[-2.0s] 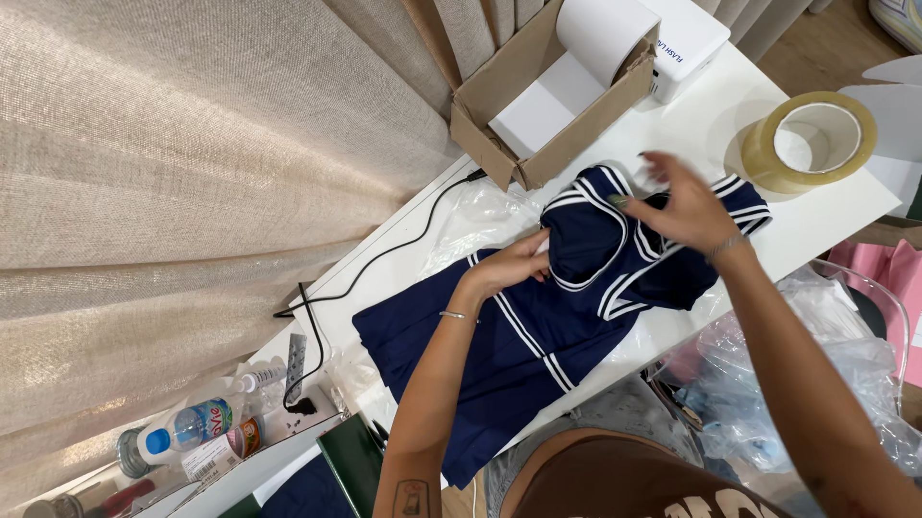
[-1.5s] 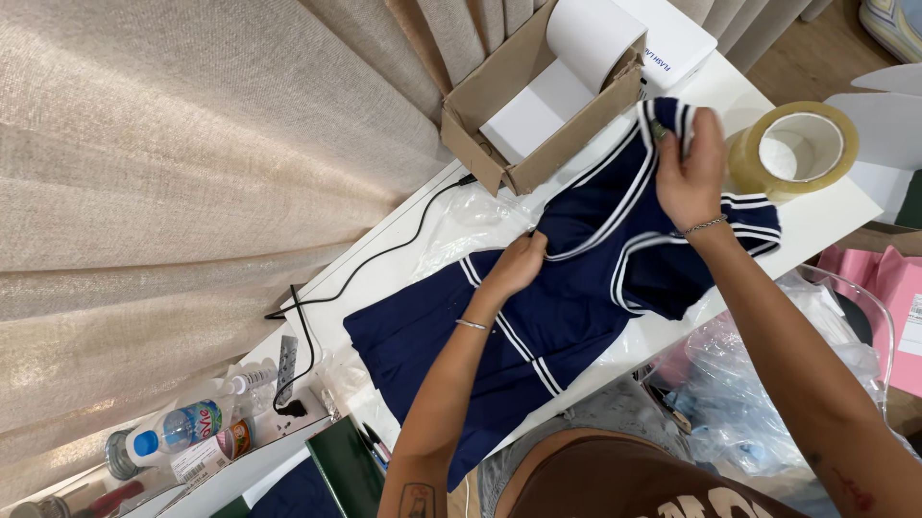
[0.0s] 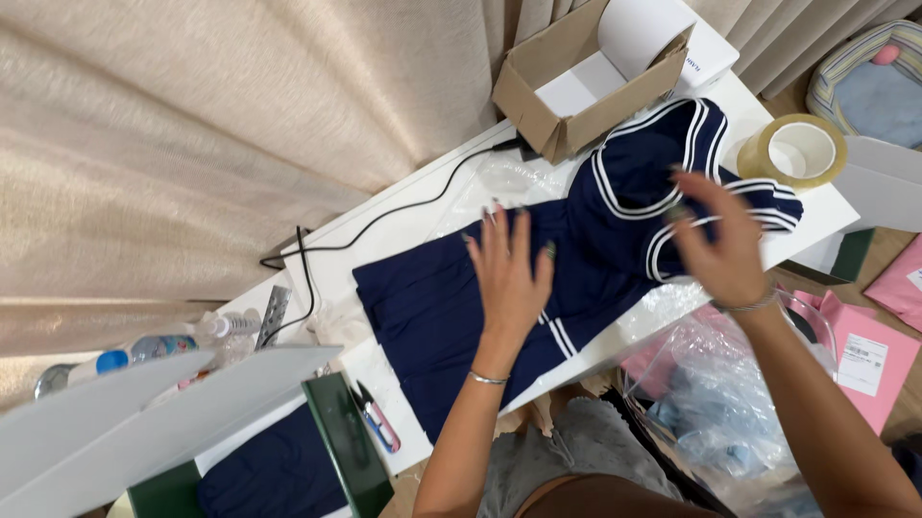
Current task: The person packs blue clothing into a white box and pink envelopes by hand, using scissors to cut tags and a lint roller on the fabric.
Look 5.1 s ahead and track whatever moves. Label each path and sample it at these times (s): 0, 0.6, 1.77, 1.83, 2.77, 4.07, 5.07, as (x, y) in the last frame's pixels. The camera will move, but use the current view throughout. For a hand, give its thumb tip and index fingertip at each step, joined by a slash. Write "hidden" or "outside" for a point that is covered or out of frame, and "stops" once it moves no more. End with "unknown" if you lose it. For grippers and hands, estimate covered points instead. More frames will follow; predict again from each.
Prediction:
navy dress with white trim: (562, 273) (567, 260) (551, 252) (550, 256) (525, 298) (552, 282) (544, 292)
left hand: (545, 253)/(522, 213) (523, 290)/(481, 257) (708, 169)/(678, 162) (715, 164)/(689, 167) unknown
right hand: (675, 209)/(682, 170) (679, 181)/(708, 152) (756, 227)/(804, 216) (752, 229)/(807, 216) (664, 337)/(696, 303) (635, 274)/(654, 255) (586, 335)/(580, 341)

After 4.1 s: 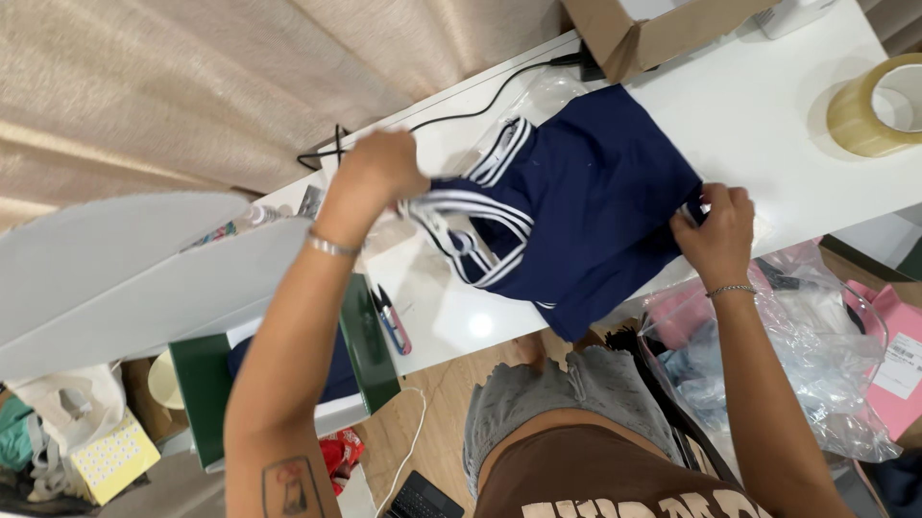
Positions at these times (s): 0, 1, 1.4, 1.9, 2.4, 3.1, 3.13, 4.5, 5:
navy dress with white trim: (583, 209) (573, 218) (572, 220) (566, 219) (562, 221) (569, 224) (571, 223) (568, 225) (560, 221)
pink and blue thread snips: (392, 321) (392, 321) (392, 321) (392, 321) (392, 321) (397, 299) (402, 297) (463, 210) (442, 205)
left hand: (412, 178)/(402, 170) (423, 248)/(423, 237) (450, 218)/(442, 199) (427, 193)/(432, 195) (416, 302)/(407, 292) (409, 317)/(400, 312) (412, 309)/(404, 302) (467, 223)/(457, 213) (452, 220)/(444, 219)
right hand: (674, 215)/(699, 197) (608, 271)/(601, 277) (595, 271)/(595, 280) (612, 240)/(616, 246) (464, 197)/(453, 185) (478, 190)/(471, 182) (477, 189)/(473, 183) (460, 168)/(461, 167) (460, 147)/(440, 135)

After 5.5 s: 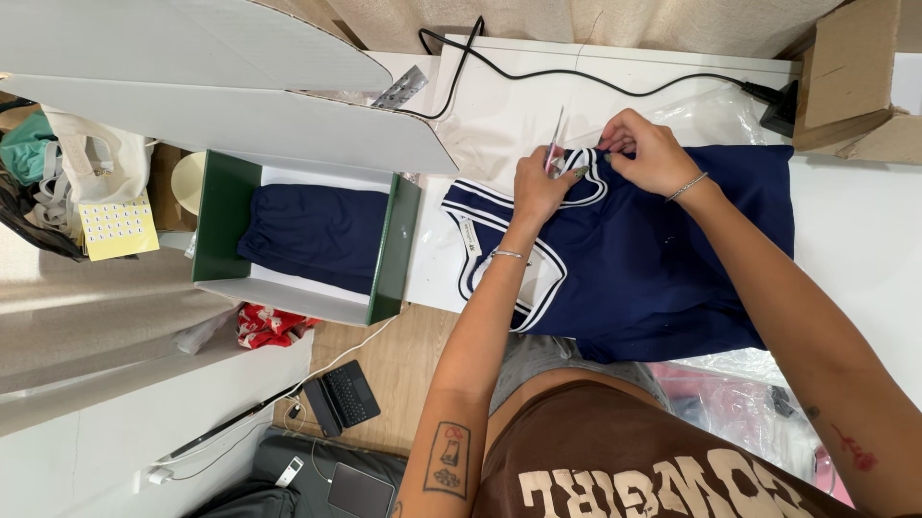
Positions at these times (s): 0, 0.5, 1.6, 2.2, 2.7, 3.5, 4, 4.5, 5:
navy dress with white trim: (638, 252) (639, 252) (638, 256) (641, 254) (642, 253) (659, 262) (654, 261) (638, 276) (639, 257)
pink and blue thread snips: (555, 147) (548, 151) (552, 149) (551, 149) (488, 121) (477, 122) stops
left hand: (579, 171)/(563, 165) (563, 171)/(565, 162) (564, 171)/(571, 163) (562, 166)/(568, 162) (495, 148)/(472, 121) (667, 169)/(670, 147) (615, 185)/(615, 170) (696, 297)/(706, 241) (653, 456)/(648, 454)
right hand: (612, 157)/(609, 137) (600, 178)/(597, 143) (593, 182)/(587, 174) (631, 118)/(621, 111) (625, 73)/(618, 56) (762, 310)/(807, 304) (719, 290)/(699, 303) (730, 268)/(728, 227) (732, 269)/(723, 217)

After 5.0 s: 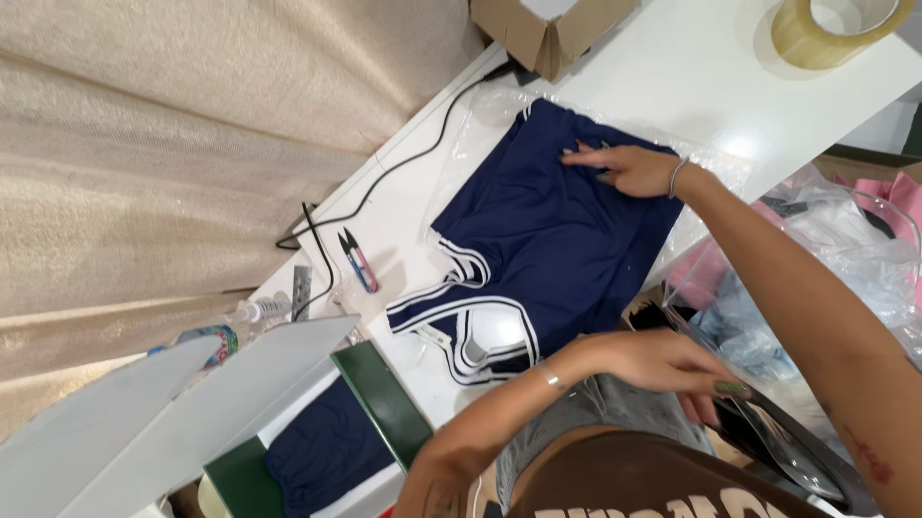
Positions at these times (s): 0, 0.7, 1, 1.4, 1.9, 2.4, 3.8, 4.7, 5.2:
navy dress with white trim: (547, 237) (552, 239) (558, 236) (559, 242) (559, 243) (559, 241) (556, 251) (564, 236) (582, 219)
left hand: (704, 369)/(704, 369) (547, 95)/(520, 132) (557, 109)/(517, 135) (564, 158)/(557, 171) (564, 132)/(577, 144) (551, 175)/(554, 181) (514, 176)/(501, 155) (522, 160)/(525, 124) (540, 135)/(529, 102)
right hand: (608, 183)/(564, 162) (671, 169)/(658, 211) (692, 168)/(712, 166) (659, 203)/(676, 176) (644, 204)/(662, 206) (706, 155)/(671, 166) (688, 186)/(662, 221) (676, 218)/(674, 202) (658, 172)/(603, 115)

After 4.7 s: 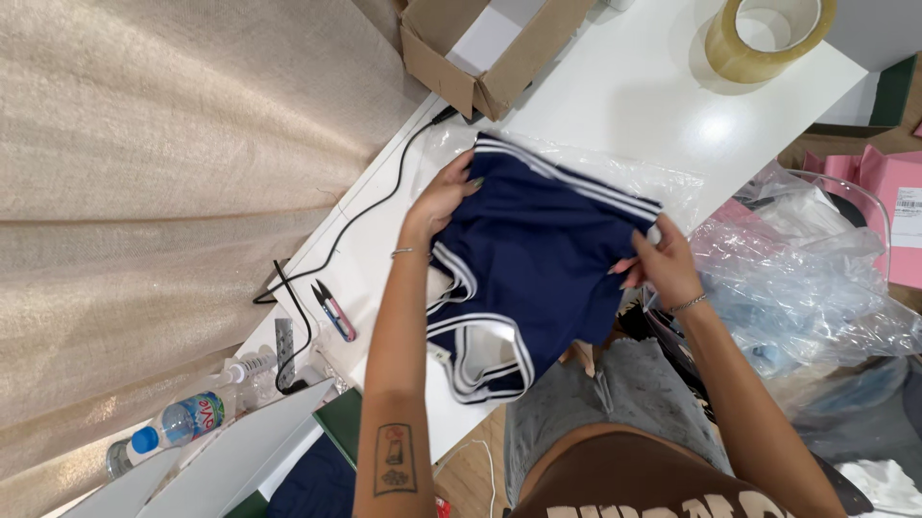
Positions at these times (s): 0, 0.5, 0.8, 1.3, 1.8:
navy dress with white trim: (530, 259) (542, 246) (532, 243) (514, 247) (510, 255)
left hand: (480, 189)/(481, 151) (491, 167)/(476, 137) (444, 293)/(404, 290) (387, 358)/(341, 346) (457, 373)/(427, 357)
right hand: (634, 234)/(632, 217) (609, 194)/(548, 145) (573, 224)/(532, 172) (572, 215)/(551, 149) (562, 221)/(549, 153)

